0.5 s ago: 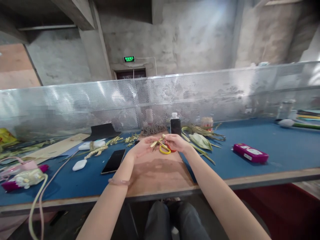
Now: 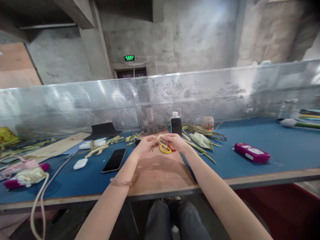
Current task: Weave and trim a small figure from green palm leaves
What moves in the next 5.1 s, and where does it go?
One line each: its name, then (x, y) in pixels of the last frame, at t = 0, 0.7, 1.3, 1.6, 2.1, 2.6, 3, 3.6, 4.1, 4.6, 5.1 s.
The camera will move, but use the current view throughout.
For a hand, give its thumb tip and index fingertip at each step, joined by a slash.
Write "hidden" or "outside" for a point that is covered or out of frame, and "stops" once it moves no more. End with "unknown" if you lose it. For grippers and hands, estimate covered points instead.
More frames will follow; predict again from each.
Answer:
right hand: (163, 138)/(161, 138) (162, 136)/(161, 135) (160, 138)/(159, 138) (160, 138)/(160, 138) (160, 137)/(160, 137) (160, 137)/(159, 137) (160, 137)/(159, 137) (160, 138)/(157, 137) (159, 138)/(156, 138) (158, 137)/(155, 136) (158, 136)/(158, 137)

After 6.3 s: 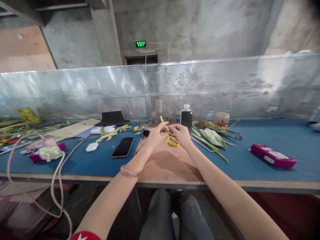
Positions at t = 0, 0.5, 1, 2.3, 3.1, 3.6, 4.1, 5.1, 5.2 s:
woven palm leaf figure: (166, 128) (165, 128) (166, 128) (144, 127) (151, 134) (143, 132) (139, 129) stops
scissors with yellow and red handles: (173, 141) (173, 141) (173, 141) (173, 141) (173, 141) hidden hidden (159, 140) (159, 139)
short black cord: hidden hidden hidden (154, 135) (154, 133) (141, 136) (141, 131) stops
left hand: (170, 133)/(170, 123) (167, 131)/(168, 128) (168, 127)/(167, 126) (146, 126)/(147, 126) (152, 131)/(153, 131) (144, 128)/(144, 129) (139, 125)/(138, 127) stops
right hand: (169, 126)/(168, 129) (169, 126)/(169, 129) (170, 127)/(169, 129) (155, 134)/(156, 136) (155, 137)/(154, 140) unknown

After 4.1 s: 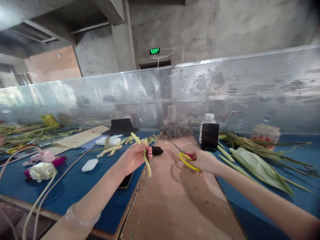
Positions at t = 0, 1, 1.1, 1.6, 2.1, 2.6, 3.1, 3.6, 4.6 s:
woven palm leaf figure: (145, 151) (142, 152) (143, 153) (151, 158) (152, 155) (152, 154) (153, 155) (153, 155) (150, 149)
scissors with yellow and red handles: hidden (175, 177) (176, 177) (177, 176) (178, 175) (177, 174) (177, 174) (176, 175) (197, 170)
short black cord: (147, 155) (145, 154) (146, 155) (154, 166) (155, 167) (155, 167) (155, 168) (156, 169) hidden
left hand: (146, 145)/(144, 147) (143, 147)/(142, 148) (145, 149)/(143, 151) (152, 159)/(152, 160) (155, 159)/(156, 160) (156, 158)/(156, 160) (156, 158)/(156, 160) (157, 159)/(158, 160) (152, 145)/(154, 148)

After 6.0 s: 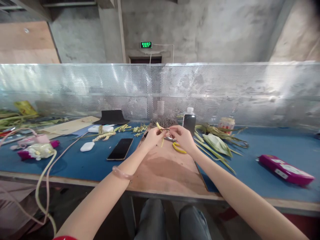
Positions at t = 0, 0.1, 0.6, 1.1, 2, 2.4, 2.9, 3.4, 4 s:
left hand: (168, 132)/(167, 133) (168, 133)/(167, 133) (171, 134)/(169, 136) (170, 136)/(167, 123) (170, 134)/(167, 131) (168, 131)/(166, 130) (166, 128)/(165, 128) (166, 131)/(166, 131) (165, 130)/(166, 132)
right hand: (171, 131)/(169, 130) (171, 131)/(169, 131) (180, 126)/(177, 125) (173, 132)/(169, 125) (172, 132)/(168, 125) (171, 134)/(167, 123) (171, 132)/(170, 124) (169, 136)/(164, 132) (172, 134)/(167, 134)

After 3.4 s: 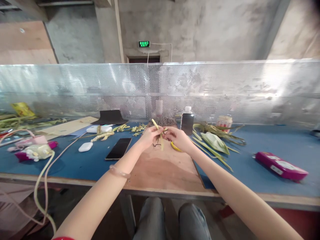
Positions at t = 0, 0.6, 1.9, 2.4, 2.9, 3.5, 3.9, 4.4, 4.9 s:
left hand: (164, 130)/(163, 130) (163, 129)/(163, 131) (165, 128)/(156, 115) (165, 129)/(163, 126) (164, 129)/(164, 129) (164, 130)/(163, 130) (165, 131)/(165, 131) (168, 133)/(166, 130) (167, 132)/(168, 128)

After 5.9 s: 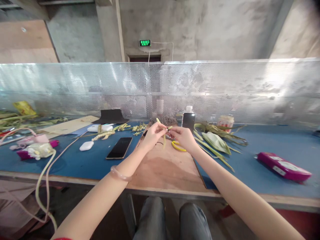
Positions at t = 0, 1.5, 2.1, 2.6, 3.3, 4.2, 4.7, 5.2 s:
left hand: (167, 130)/(166, 129) (167, 130)/(167, 130) (168, 134)/(170, 133) (168, 135)/(170, 134) (165, 127)/(164, 128) (165, 127)/(164, 128) (168, 131)/(166, 132) (169, 135)/(168, 136)
right hand: (170, 131)/(166, 132) (170, 132)/(166, 133) (170, 134)/(165, 133) (171, 136)/(164, 133) (169, 132)/(168, 123) (170, 131)/(167, 130) (172, 132)/(171, 122) (173, 136)/(166, 128)

